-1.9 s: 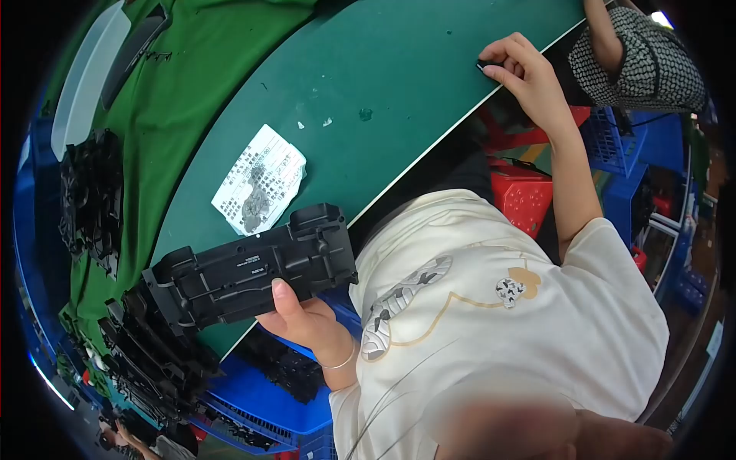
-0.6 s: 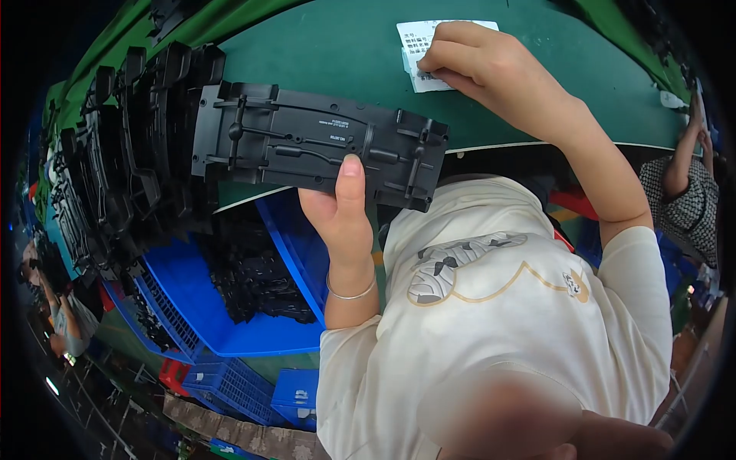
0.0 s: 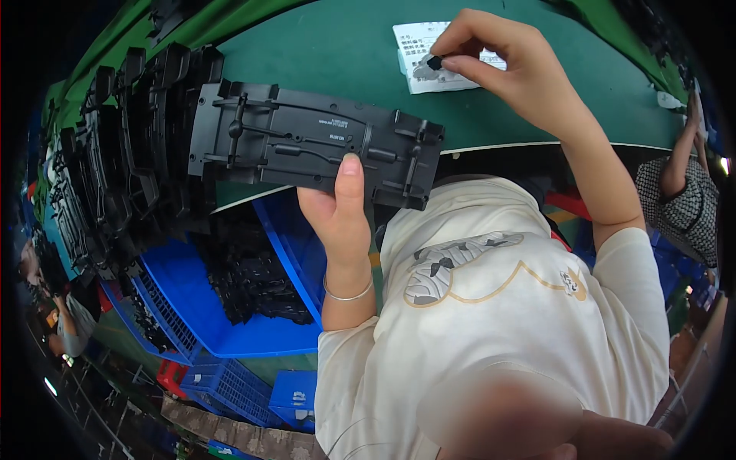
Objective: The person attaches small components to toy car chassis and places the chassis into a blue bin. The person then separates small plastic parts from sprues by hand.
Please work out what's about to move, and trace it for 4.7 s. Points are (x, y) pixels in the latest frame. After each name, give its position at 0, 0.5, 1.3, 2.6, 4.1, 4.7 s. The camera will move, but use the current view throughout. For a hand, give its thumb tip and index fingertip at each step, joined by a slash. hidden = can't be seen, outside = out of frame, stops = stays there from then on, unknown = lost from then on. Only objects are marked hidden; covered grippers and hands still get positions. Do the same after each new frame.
black toy car chassis: (316, 141) (406, 99) (467, 80) (474, 88) (489, 96) (529, 156)
small black plastic component: (435, 62) (546, 76) (592, 117) hidden hidden hidden
left hand: (347, 162)/(323, 127) (455, 150)/(450, 115) (526, 114)/(517, 103) (528, 121)/(530, 100) (556, 126)/(551, 103) (585, 174)/(582, 143)
right hand: (451, 66)/(447, 55) (561, 82)/(550, 69) (600, 121)/(597, 111) (561, 133)/(569, 125) (558, 131)/(569, 131) (626, 124)/(612, 120)

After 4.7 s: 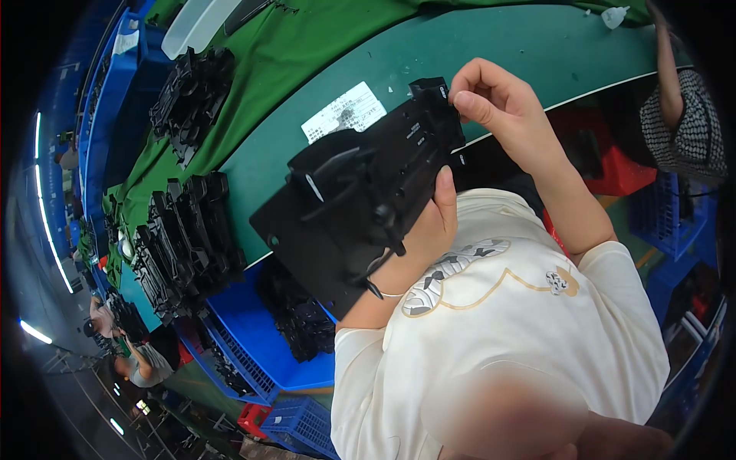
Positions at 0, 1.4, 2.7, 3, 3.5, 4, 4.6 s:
black toy car chassis: (362, 190) (284, 260) hidden hidden hidden hidden hidden
left hand: (442, 171)/(434, 145) (309, 280)/(299, 246) (129, 96)/(136, 95) unknown
right hand: (454, 99)/(458, 101) (400, 212)/(373, 178) (584, 122)/(580, 106) (539, 100)/(535, 82) (553, 122)/(552, 105) (629, 123)/(621, 113) (653, 277)/(651, 275)

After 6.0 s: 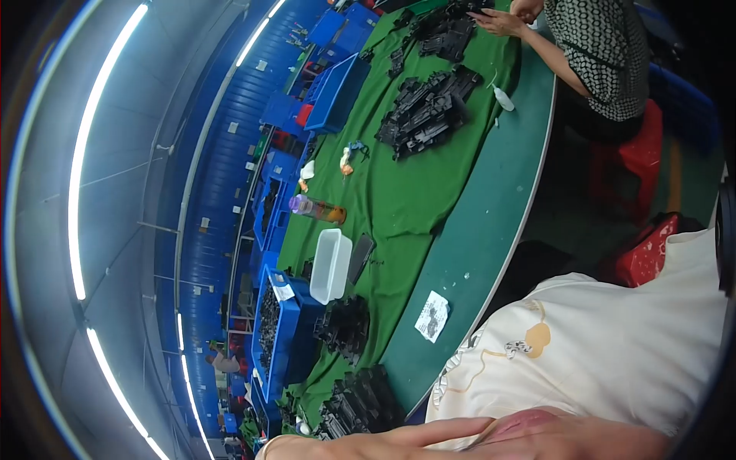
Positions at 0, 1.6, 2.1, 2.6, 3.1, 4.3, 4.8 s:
left hand: outside outside outside outside outside (336, 407)/(323, 408) (335, 417)/(331, 423)

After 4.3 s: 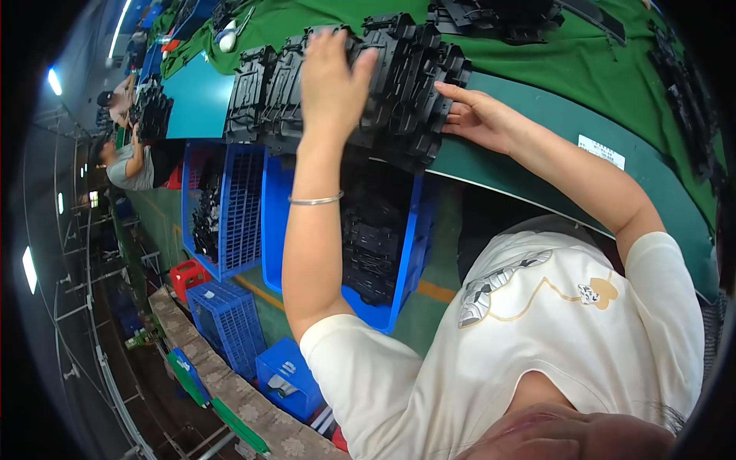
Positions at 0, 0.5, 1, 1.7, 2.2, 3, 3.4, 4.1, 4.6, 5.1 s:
stack of black toy car chassis: (391, 92) (385, 87) (391, 86) (433, 87) (296, 263) (317, 198) (333, 190) (314, 190) (322, 191) (287, 198)
left hand: (375, 56)/(340, 34) (326, 62)/(295, 62) (364, 53)/(320, 59) (448, 55)/(375, 38) (239, 229)/(178, 206) (308, 188)/(289, 182) (320, 190)/(302, 184) (323, 203)/(303, 194) (324, 200)/(304, 194) (289, 203)/(278, 206)
right hand: (440, 86)/(425, 96) (439, 74)/(411, 81) (443, 67)/(417, 76) (475, 67)/(460, 61) (308, 206)/(284, 179) (333, 191)/(334, 184) (354, 200)/(351, 194) (304, 191)/(305, 191) (322, 166)/(328, 162) (304, 240)/(302, 237)

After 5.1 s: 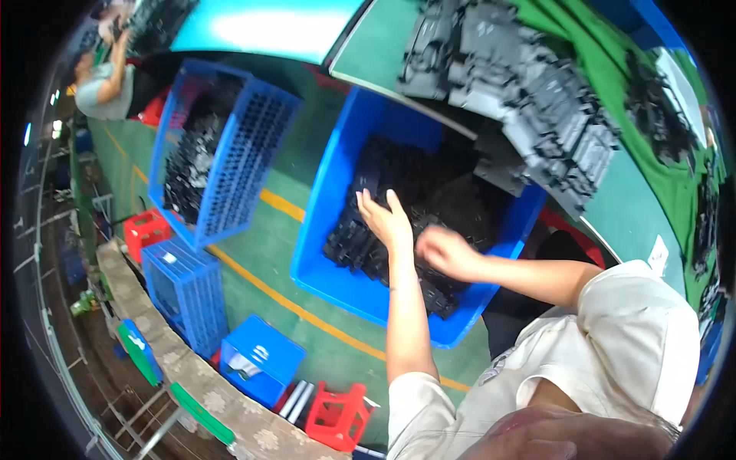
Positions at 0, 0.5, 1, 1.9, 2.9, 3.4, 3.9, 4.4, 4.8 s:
stack of black toy car chassis: (500, 80) (500, 80) (495, 80) (483, 89) (478, 115) (408, 272) (402, 289) (422, 279) (428, 268)
black toy car chassis: (587, 167) (587, 167) (623, 148) (601, 111) (549, 104) (461, 263) (396, 127) (395, 119) (399, 114)
left hand: (390, 192)/(364, 190) (545, 45)/(534, 23) (566, 105)/(556, 80) (477, 13)/(392, 4) (470, 85)/(434, 81) (371, 310)/(375, 282) (377, 320)/(389, 300) (399, 301)/(411, 278) (409, 283)/(417, 268)
right hand: (428, 255)/(424, 250) (616, 176)/(613, 167) (629, 151)/(620, 146) (617, 110)/(590, 105) (558, 87)/(540, 81) (469, 259)/(437, 218) (401, 125)/(407, 96) (397, 134)/(396, 112) (399, 126)/(404, 108)

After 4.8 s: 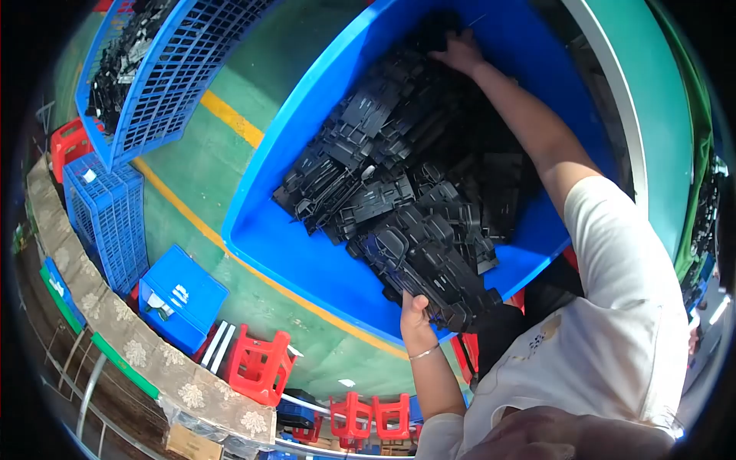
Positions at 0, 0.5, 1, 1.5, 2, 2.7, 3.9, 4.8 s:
stack of black toy car chassis: (435, 264) (444, 260) (443, 203) (463, 62) (459, 56) (453, 74) hidden hidden
left hand: (422, 299)/(422, 263) (437, 294)/(432, 252) (442, 226)/(426, 203) (476, 60)/(433, 61) (471, 104)/(452, 90) (359, 319)/(354, 325) (443, 256)/(417, 246) unknown
right hand: (435, 51)/(450, 33) (445, 50)/(457, 42) (462, 50)/(462, 42) (522, 85)/(534, 79) (498, 81)/(514, 63) (569, 101)/(575, 105) (647, 339)/(654, 324) unknown

